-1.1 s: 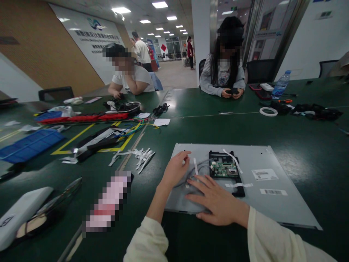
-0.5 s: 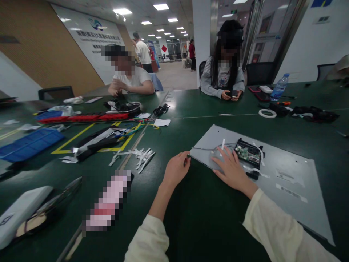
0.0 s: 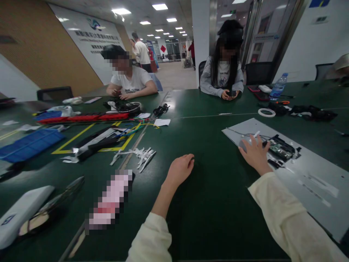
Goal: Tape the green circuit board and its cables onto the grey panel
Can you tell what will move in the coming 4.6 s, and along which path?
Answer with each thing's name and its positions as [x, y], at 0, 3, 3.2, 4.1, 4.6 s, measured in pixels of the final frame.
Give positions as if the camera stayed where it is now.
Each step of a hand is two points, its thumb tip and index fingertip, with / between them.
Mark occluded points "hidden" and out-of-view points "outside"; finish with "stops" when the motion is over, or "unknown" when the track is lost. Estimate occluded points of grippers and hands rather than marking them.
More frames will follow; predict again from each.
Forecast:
grey metal panel: [292, 166] [310, 155] stops
green circuit board in black frame with cables: [281, 149] hidden [320, 139] [255, 145] [223, 170]
white tape strip: [256, 135] hidden hidden [227, 141] [198, 178]
left hand: [193, 161]/[195, 158] [195, 163]/[197, 164] [195, 164]/[197, 165] [194, 160]/[196, 159] [197, 158]/[199, 150]

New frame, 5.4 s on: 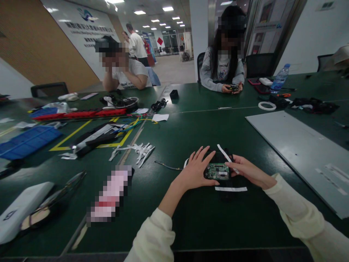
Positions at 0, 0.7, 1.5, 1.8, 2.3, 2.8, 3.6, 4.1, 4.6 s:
white tape strip: [186, 163] [187, 169] [190, 163] [190, 165] [190, 165] [191, 163] [192, 175] stops
left hand: [219, 184]/[217, 152] [188, 151]/[190, 154] [194, 182]/[193, 177] [186, 181]/[190, 180] [187, 182]/[190, 181] [181, 180]/[188, 174] [203, 198]/[206, 194] [182, 185]/[187, 179] [182, 184]/[187, 176]
right hand: [227, 164]/[222, 162] [229, 165]/[224, 160] [230, 162]/[229, 151] [232, 162]/[230, 150] [233, 161]/[231, 149] [233, 161]/[227, 154] [200, 183]/[198, 184] [200, 184]/[199, 182] [205, 192]/[196, 192]

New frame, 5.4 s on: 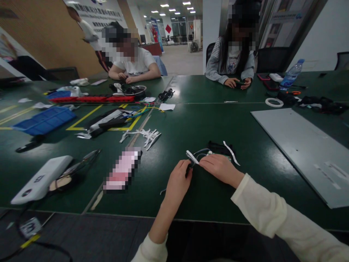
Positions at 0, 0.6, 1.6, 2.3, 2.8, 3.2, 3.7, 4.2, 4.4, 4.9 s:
white tape strip: [192, 157] [197, 149] [203, 151] [206, 151] [208, 150] [208, 147] [211, 148] [223, 139] [224, 142] [223, 143]
left hand: [190, 169]/[194, 163] [189, 164]/[186, 153] [196, 161]/[197, 148] [195, 158]/[196, 158] [192, 159]/[199, 157] [202, 162]/[206, 153] [205, 156]/[199, 142] [215, 162]/[220, 158] [217, 155]/[221, 147] [222, 152]/[219, 145]
right hand: [205, 167]/[198, 166] [213, 151]/[210, 149] [220, 148]/[217, 149] [220, 149]/[218, 150] [221, 148]/[218, 149] [221, 149]/[218, 149] [218, 147]/[216, 149] [234, 135]/[232, 137] [237, 137]/[235, 139] [237, 142]/[234, 141]

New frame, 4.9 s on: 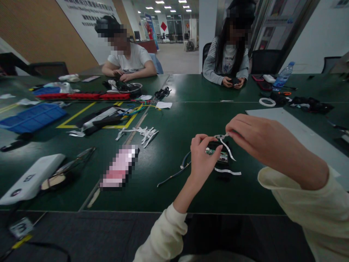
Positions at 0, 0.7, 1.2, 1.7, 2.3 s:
white tape strip: [220, 137] [224, 140] [227, 141] [231, 142] [236, 153]
left hand: [219, 147]/[216, 141] [218, 150]/[219, 148] [216, 149]/[218, 148] [218, 153]/[215, 156] [237, 162]/[236, 141]
right hand: [233, 135]/[231, 135] [236, 136]/[234, 137] [243, 139]/[239, 139] [253, 136]/[248, 136] [252, 151]/[246, 152]

